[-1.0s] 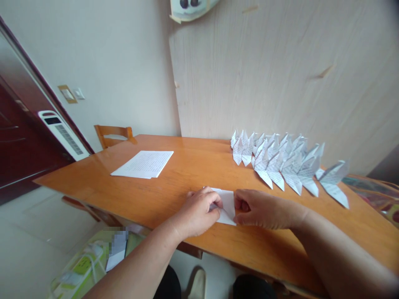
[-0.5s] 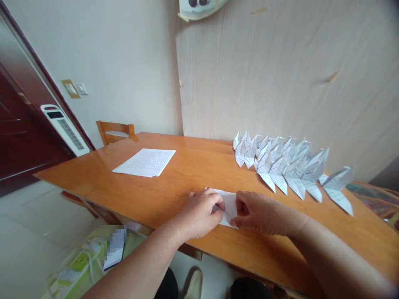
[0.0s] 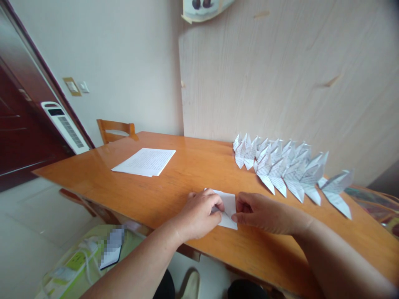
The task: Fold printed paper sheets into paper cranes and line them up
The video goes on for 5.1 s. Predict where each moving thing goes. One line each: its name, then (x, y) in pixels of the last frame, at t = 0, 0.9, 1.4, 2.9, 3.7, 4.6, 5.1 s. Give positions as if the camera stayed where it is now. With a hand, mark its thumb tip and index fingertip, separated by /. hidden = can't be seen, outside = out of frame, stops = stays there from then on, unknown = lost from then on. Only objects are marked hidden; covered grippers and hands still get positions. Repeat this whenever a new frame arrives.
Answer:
partly folded white paper: (227, 208) (219, 208) (217, 208) (220, 208) stops
left hand: (217, 212)/(221, 212) (207, 210)/(208, 194) (200, 205)/(206, 192) (206, 204)/(218, 201) (210, 204)/(218, 205) (208, 204)/(218, 202) (206, 201)/(218, 197)
right hand: (236, 218)/(242, 216) (233, 223)/(240, 216) (234, 222)/(240, 216) (234, 210)/(233, 213) (234, 218)/(217, 220) (257, 236)/(236, 235) (254, 228)/(237, 225)

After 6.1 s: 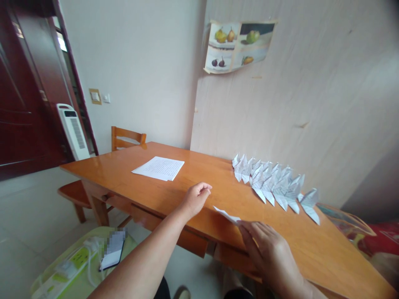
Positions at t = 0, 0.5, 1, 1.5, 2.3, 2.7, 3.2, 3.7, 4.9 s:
left hand: (208, 190)/(211, 190) (211, 192)/(213, 191) (214, 223)/(225, 216) (220, 227)/(223, 222) (228, 215)/(222, 223) (226, 214)/(219, 223) (225, 216)/(217, 223) (224, 215)/(218, 221) (220, 217)/(220, 219)
right hand: (245, 232)/(238, 228) (251, 211)/(249, 206) (253, 233)/(239, 215) (241, 230)/(237, 229) (252, 220)/(249, 223) (250, 222)/(250, 226) (248, 222)/(250, 226) (248, 223)/(250, 226) (251, 224)/(253, 228)

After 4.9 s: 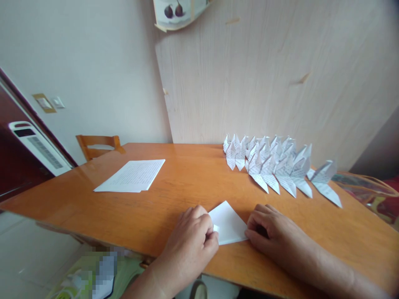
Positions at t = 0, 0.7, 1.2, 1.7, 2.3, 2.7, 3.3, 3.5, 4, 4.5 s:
left hand: (210, 233)/(209, 239) (211, 236)/(228, 236) (214, 238)/(237, 239) (215, 239)/(236, 238) (214, 240)/(235, 238) (215, 239)/(234, 238) (213, 234)/(224, 235) (214, 233)/(223, 234) (214, 236)/(223, 233) (214, 237)/(222, 235)
right hand: (253, 231)/(255, 238) (254, 231)/(256, 235) (261, 231)/(257, 234) (258, 252)/(238, 227) (256, 279)/(242, 240) (248, 278)/(245, 235) (230, 285)/(232, 242) (227, 288)/(231, 241) (219, 286)/(222, 242) (218, 296)/(217, 243)

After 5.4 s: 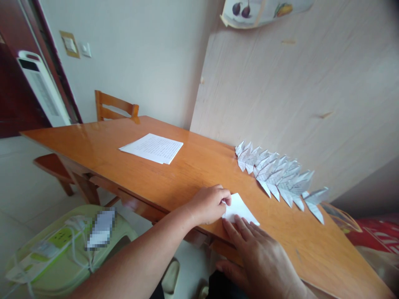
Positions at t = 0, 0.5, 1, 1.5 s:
left hand: (224, 206)/(229, 208) (226, 215)/(230, 214) (229, 221)/(231, 213) (226, 219)/(231, 213)
right hand: (223, 261)/(225, 223) (243, 223)/(238, 221) (235, 223)/(238, 222) (240, 224)/(243, 224)

